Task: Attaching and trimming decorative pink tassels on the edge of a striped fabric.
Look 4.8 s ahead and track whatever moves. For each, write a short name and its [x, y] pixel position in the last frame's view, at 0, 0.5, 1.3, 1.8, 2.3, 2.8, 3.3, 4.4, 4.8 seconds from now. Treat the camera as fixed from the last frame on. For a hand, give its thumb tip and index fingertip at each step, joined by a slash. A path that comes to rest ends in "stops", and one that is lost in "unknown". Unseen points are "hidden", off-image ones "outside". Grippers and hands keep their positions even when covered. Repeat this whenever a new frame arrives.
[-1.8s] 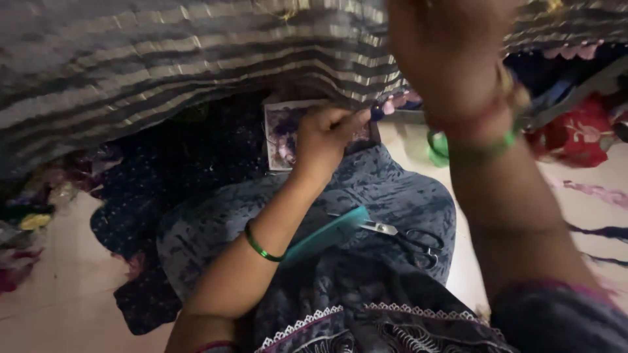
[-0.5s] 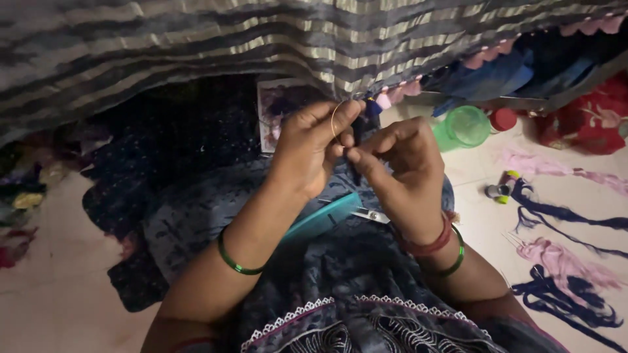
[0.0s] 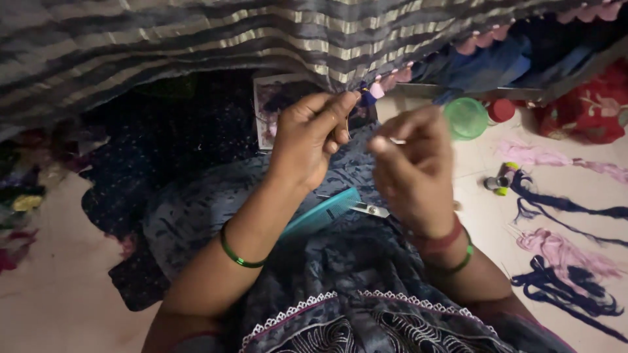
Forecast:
navy thread bundle: [353, 118] [350, 124] [327, 139] [321, 101] [321, 116] [312, 101] [320, 120] [344, 114] [329, 131]
gold thread piece: [348, 126] [355, 119] [359, 100] hidden hidden hidden hidden [351, 87] [344, 92]
grey and gold striped fabric: [265, 35] [268, 36] [254, 26] outside [236, 17] [242, 8] [263, 6] [283, 24] [273, 23]
left hand: [347, 100]/[353, 105] [345, 98]/[348, 107] [348, 110]/[342, 115] [335, 80]/[339, 82] [339, 81]/[338, 80] [330, 87]/[323, 85] [327, 80]/[327, 81] [345, 94]/[340, 88] [324, 84]/[319, 82]
right hand: [381, 145]/[408, 133] [350, 149]/[377, 142] [381, 90]/[381, 76] [315, 58]/[316, 46] unknown

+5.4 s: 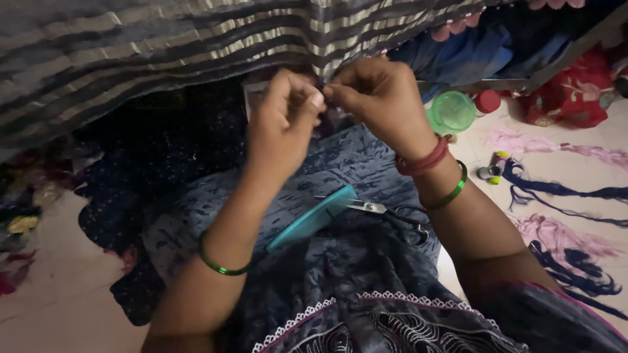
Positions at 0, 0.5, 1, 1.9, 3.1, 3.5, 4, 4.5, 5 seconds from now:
gold thread piece: [323, 96] [327, 98] hidden hidden [327, 111] [324, 107] [321, 104] [318, 100] [312, 95]
left hand: [320, 97]/[315, 94] [322, 103]/[316, 98] [306, 102]/[306, 97] [311, 107]/[308, 95] [319, 118]/[318, 115] [323, 130]/[319, 127] [302, 113]/[325, 91] [303, 97]/[297, 103] [324, 107]/[321, 99]
right hand: [331, 91]/[337, 92] [334, 92]/[324, 76] [326, 99]/[315, 84] [324, 97]/[320, 84] [334, 119]/[335, 107] [331, 84]/[335, 77] [334, 117]/[336, 108] [357, 107]/[333, 103] [348, 107]/[340, 97]

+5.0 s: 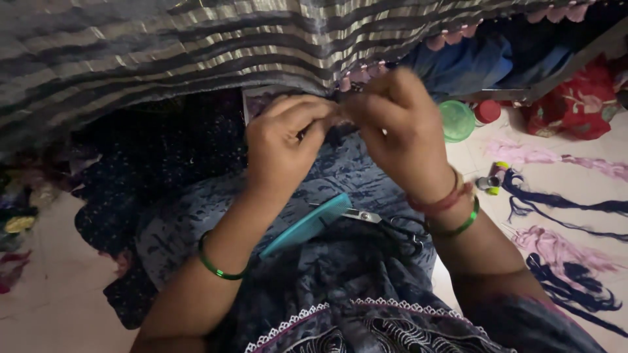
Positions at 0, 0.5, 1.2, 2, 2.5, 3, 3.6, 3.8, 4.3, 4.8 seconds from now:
black-handled scissors: [374, 218] [374, 218] [374, 218] [374, 218] [374, 218] [393, 205] [369, 168] [377, 160] [407, 129] [351, 108]
navy thread bundle: [332, 127] [317, 129] [333, 135] [333, 132] [307, 118] [322, 115] [307, 123] [312, 123] [313, 103] [304, 118]
gold thread piece: [318, 99] [312, 94] [338, 112] [337, 103] [325, 101] [314, 98] [302, 104] [307, 105] hidden hidden
grey and gold striped fabric: [245, 43] [246, 43] [260, 33] [261, 38] [255, 48] [244, 41] [229, 47] [237, 46] [245, 49] [246, 51]
left hand: [330, 111]/[327, 103] [313, 112]/[312, 110] [334, 119]/[330, 119] [329, 117]/[322, 114] [310, 97]/[305, 93] [306, 105]/[301, 105] [291, 115]/[289, 116] [293, 113]/[291, 114] [319, 91]/[321, 90] [316, 106]/[325, 107]
right hand: [353, 112]/[346, 102] [330, 112]/[315, 96] [401, 94]/[424, 67] [351, 131]/[351, 127] [427, 271]/[423, 249] [425, 250]/[420, 235] [415, 219]/[420, 206] [416, 212]/[419, 200] [446, 184]/[467, 151] [417, 145]/[417, 104]

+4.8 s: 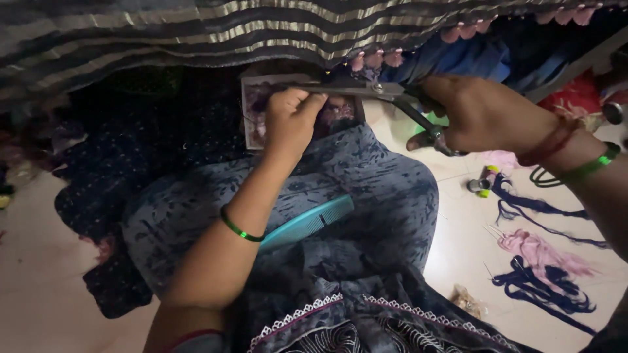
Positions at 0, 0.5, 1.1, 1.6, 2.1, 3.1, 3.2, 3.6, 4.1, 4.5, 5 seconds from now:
black-handled scissors: [387, 92] [401, 174] [395, 202] [391, 224] stops
navy thread bundle: [312, 106] [291, 178] [281, 210] [398, 109] [359, 123] [324, 137] [318, 139] [313, 152] [334, 124] [341, 124] [341, 117]
grey and gold striped fabric: [255, 31] [252, 50] [252, 50] [268, 34] [271, 2] [247, 37] [249, 37] [244, 17] [263, 32] [278, 32] [260, 34]
left hand: [325, 94]/[333, 96] [294, 166]/[302, 173] [262, 226]/[273, 230] [351, 85]/[348, 76] [335, 78]/[330, 59] [312, 113]/[308, 114] [316, 110]/[311, 111] [317, 98]/[323, 123] [325, 74]/[326, 97] [323, 77]/[330, 98] [327, 82]/[334, 103]
right hand: [425, 138]/[428, 97] [442, 198]/[428, 185] [307, 183]/[290, 182] [383, 109]/[387, 107] [368, 105]/[371, 99] [346, 119]/[336, 116] [335, 118]/[327, 114] [334, 118]/[339, 110] [351, 94]/[369, 75] [347, 90]/[354, 83] [378, 64]/[391, 67]

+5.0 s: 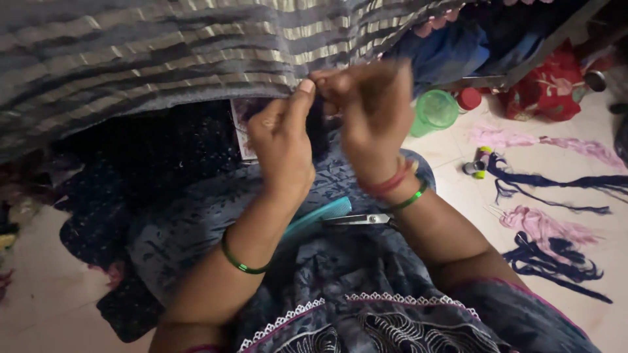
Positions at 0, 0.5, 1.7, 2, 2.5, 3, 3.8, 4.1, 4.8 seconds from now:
navy thread bundle: [318, 123] [315, 103] [315, 159] [310, 125] [317, 117] [325, 124] [306, 121] [301, 128] [287, 99]
grey and gold striped fabric: [235, 49] [226, 46] [226, 49] [230, 35] [233, 31] [238, 37] [229, 43] [237, 40] [235, 34]
left hand: [304, 89]/[314, 108] [303, 87]/[316, 96] [306, 116]/[313, 117] [305, 129]/[313, 131] [305, 80]/[305, 93] [310, 86]/[314, 82] [302, 110]/[316, 114] [290, 113]/[290, 106] [292, 68]/[291, 76]
right hand: [347, 67]/[361, 67] [359, 49]/[362, 52] [369, 192]/[353, 195] [338, 97]/[317, 107] [317, 116]/[303, 126] [337, 142]/[327, 157] [349, 125]/[310, 130] [312, 86]/[302, 91] [313, 237]/[299, 229]

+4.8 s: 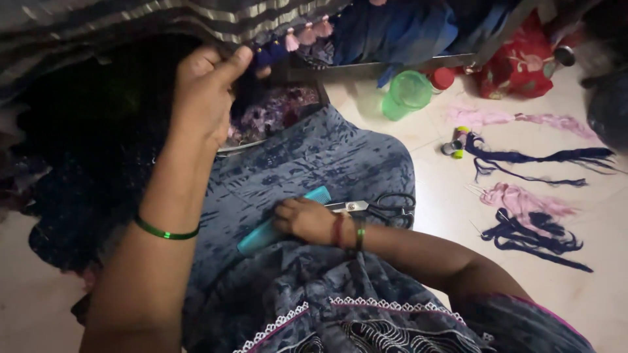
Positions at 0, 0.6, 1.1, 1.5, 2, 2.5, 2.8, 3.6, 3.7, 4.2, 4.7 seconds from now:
teal comb: [283, 221] [330, 94] [335, 113] [342, 97] [345, 92] [341, 79] [347, 83] [276, 233] stops
navy thread bundle: [245, 88] [259, 127] [264, 111] [256, 101] [262, 107] [258, 127] [273, 132] [278, 151] [277, 146] [299, 127] [267, 113]
grey and gold striped fabric: [186, 18] [184, 33] [162, 18] [178, 20] [188, 8] [176, 16] [181, 24] [157, 17] [166, 18] [148, 9] [133, 8]
left hand: [247, 54]/[247, 63] [263, 71]/[270, 75] [265, 79]/[271, 87] [255, 78]/[260, 83] [260, 75]/[262, 86] [256, 75]/[258, 89] [263, 74]/[267, 83] [278, 124]/[285, 131] [277, 120]/[277, 120] [279, 101]/[287, 104] [285, 101]/[279, 106]
right hand: [290, 230]/[275, 223] [316, 113]/[296, 93] [327, 110]/[308, 98] [325, 120]/[301, 108] [331, 101]/[304, 94] [322, 102]/[303, 93] [323, 102]/[310, 93] [274, 83]/[270, 97] [276, 88]/[274, 100] [306, 116]/[302, 123] unknown

